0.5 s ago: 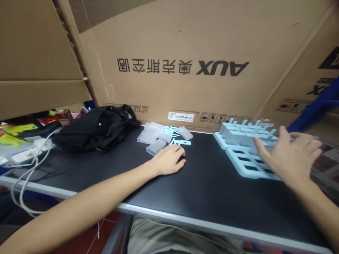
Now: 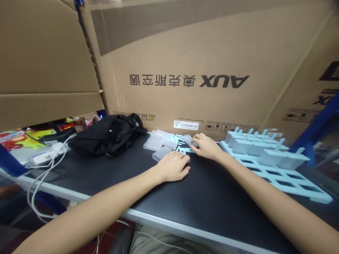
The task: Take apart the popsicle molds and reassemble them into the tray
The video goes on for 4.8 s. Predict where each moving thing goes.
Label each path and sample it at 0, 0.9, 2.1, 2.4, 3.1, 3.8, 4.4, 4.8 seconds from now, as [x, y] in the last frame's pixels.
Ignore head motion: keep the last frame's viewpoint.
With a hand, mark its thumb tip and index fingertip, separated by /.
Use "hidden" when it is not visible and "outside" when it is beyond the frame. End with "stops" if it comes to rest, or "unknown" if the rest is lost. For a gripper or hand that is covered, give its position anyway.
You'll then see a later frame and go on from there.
translucent popsicle cup: [189, 140] [192, 142] [198, 162] [198, 161] [179, 149] [176, 148] [176, 149] [183, 159]
light blue slotted lid: [187, 150] [195, 156] [199, 172] [199, 171] [175, 137] [174, 138] [173, 137] [184, 148]
left hand: [190, 169]/[187, 165] [193, 170]/[194, 163] [193, 172]/[189, 164] [193, 173]/[189, 163] [181, 140]/[174, 135] [180, 140]/[176, 137] [178, 139]/[174, 135] [189, 154]/[180, 147]
right hand: [190, 147]/[191, 145] [191, 144]/[194, 141] [201, 164]/[198, 157] [201, 166]/[204, 162] [196, 155]/[191, 153] [199, 140]/[192, 141] [192, 144]/[186, 144] [186, 149]/[186, 148]

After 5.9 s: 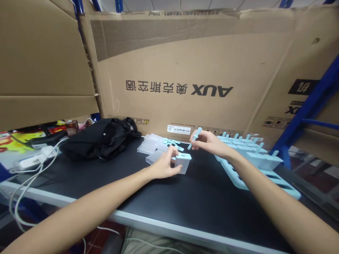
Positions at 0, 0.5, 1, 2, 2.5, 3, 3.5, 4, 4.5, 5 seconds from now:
translucent popsicle cup: [183, 165] [183, 166] [185, 161] [221, 158] [236, 157] stops
light blue slotted lid: [184, 156] [183, 155] [185, 154] [221, 152] [237, 151] stops
light blue popsicle stick: [195, 138] [185, 149] [188, 149] [224, 148] [241, 147] stops
translucent popsicle cup: [154, 157] [154, 157] [154, 157] [154, 157] [154, 157] [154, 157] [159, 155] [163, 147] [170, 158] [173, 152]
light blue slotted lid: [174, 156] [174, 156] [174, 156] [174, 156] [174, 156] [174, 156] [182, 156] [180, 156] [182, 152] [177, 152]
right hand: [190, 143]/[191, 142] [186, 157]/[185, 153] [181, 159]/[186, 154] [233, 151]/[243, 147] unknown

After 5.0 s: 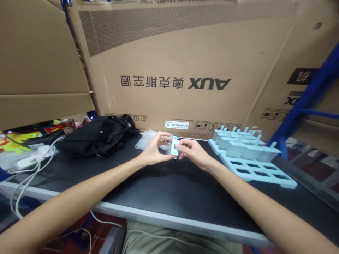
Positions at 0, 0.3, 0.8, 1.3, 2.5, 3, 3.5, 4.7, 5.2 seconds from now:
translucent popsicle cup: [170, 147] [168, 149] [166, 150] [164, 153] [165, 155] [170, 162] [173, 160] [172, 161] [172, 153]
light blue slotted lid: [175, 147] [172, 150] [169, 149] [165, 150] [165, 153] [172, 149] [173, 149] [173, 151] [172, 146]
light blue popsicle stick: hidden hidden hidden [173, 155] [170, 150] [174, 144] [175, 144] [175, 146] [174, 140]
left hand: [174, 158]/[171, 138] [172, 160]/[174, 144] [167, 151]/[173, 149] [168, 152]/[169, 151] [170, 158]/[167, 150] [171, 158]/[166, 153] [171, 157]/[168, 149] [172, 159]/[168, 151] [170, 158]/[164, 149]
right hand: [176, 146]/[177, 151] [171, 148]/[176, 155] [172, 148]/[174, 155] [172, 149]/[175, 148] [169, 161]/[167, 146] [172, 155]/[168, 145] [174, 150]/[172, 141] [174, 153]/[174, 155] [166, 154]/[173, 141]

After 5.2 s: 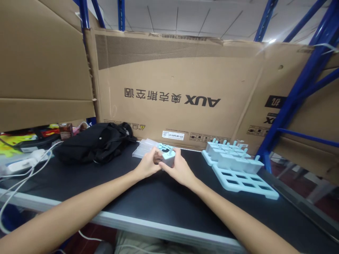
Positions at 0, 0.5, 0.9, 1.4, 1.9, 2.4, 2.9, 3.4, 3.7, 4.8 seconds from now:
translucent popsicle cup: [168, 162] [263, 169] [258, 173] stops
light blue slotted lid: [169, 155] [264, 162] [259, 166] stops
light blue popsicle stick: [171, 150] [268, 158] [263, 163] stops
translucent popsicle cup: hidden [145, 147] [146, 153] [146, 151] [148, 151] [150, 147] [160, 158] [186, 157] [174, 164] [160, 156]
light blue slotted lid: hidden [173, 153] [173, 153] [173, 153] [173, 153] [173, 153] [175, 169] [172, 173] [172, 173] [163, 149]
left hand: [166, 166]/[161, 158] [158, 161]/[158, 156] [153, 161]/[149, 150] [148, 159]/[146, 149] [150, 157]/[147, 150] [148, 147]/[151, 146] [160, 152]/[164, 154] [173, 176]/[176, 158] [172, 179]/[173, 164] [163, 154]/[160, 147]
right hand: [163, 163]/[169, 150] [251, 161]/[260, 160] [249, 171]/[260, 165] [236, 163]/[242, 153] [221, 167]/[222, 155] [194, 159]/[194, 151] [179, 171]/[177, 167] [185, 159]/[185, 148] [178, 167]/[172, 153] [167, 155]/[164, 153]

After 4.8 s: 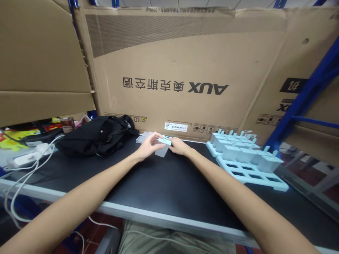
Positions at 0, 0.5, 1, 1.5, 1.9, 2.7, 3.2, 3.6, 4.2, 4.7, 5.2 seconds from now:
translucent popsicle cup: [162, 150] [168, 152] [169, 156] [193, 151] [257, 162] hidden hidden [252, 163] stops
light blue slotted lid: [165, 142] [169, 145] [170, 146] [194, 143] [258, 154] hidden hidden [253, 157] stops
light blue popsicle stick: [171, 140] [179, 129] [171, 141] [198, 137] [263, 149] hidden hidden [256, 152] stops
translucent popsicle cup: [159, 148] [159, 148] [159, 148] [159, 148] [159, 148] [159, 148] [163, 153] [168, 155] [159, 140] [161, 141] [164, 142]
light blue slotted lid: hidden hidden hidden hidden hidden hidden hidden [175, 141] [172, 156] stops
left hand: [165, 147]/[162, 140] [169, 155]/[164, 145] [170, 158]/[168, 150] [163, 147]/[163, 139] [153, 142]/[148, 138] [152, 142]/[146, 139] [158, 157]/[163, 151] [161, 161]/[168, 153] [163, 146]/[161, 142] [163, 146]/[163, 141] [165, 147]/[166, 140]
right hand: [170, 148]/[167, 146] [175, 139]/[174, 137] [167, 147]/[169, 141] [192, 148]/[196, 143] [250, 156]/[258, 152] [248, 158]/[255, 156] [224, 150]/[229, 139] [177, 143]/[178, 144] [177, 158]/[177, 158] [174, 155]/[175, 153] [176, 161]/[177, 160]

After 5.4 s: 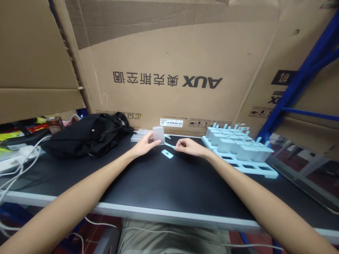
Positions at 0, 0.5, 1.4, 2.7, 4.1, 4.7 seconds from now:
translucent popsicle cup: [158, 135] [170, 146] [169, 150] [159, 146] [249, 151] hidden
light blue slotted lid: [167, 154] [168, 154] [169, 159] [163, 139] [256, 144] hidden
light blue popsicle stick: [170, 145] hidden hidden [172, 144] [262, 140] hidden
left hand: [161, 142]/[162, 134] [168, 157]/[170, 148] [164, 162]/[163, 149] [163, 145]/[159, 135] [148, 141]/[142, 136] [149, 143]/[141, 137]
right hand: [174, 150]/[177, 150] [170, 148]/[172, 145] [172, 152]/[171, 146] [178, 147]/[175, 145] [243, 142]/[257, 137] [231, 148]/[243, 148]

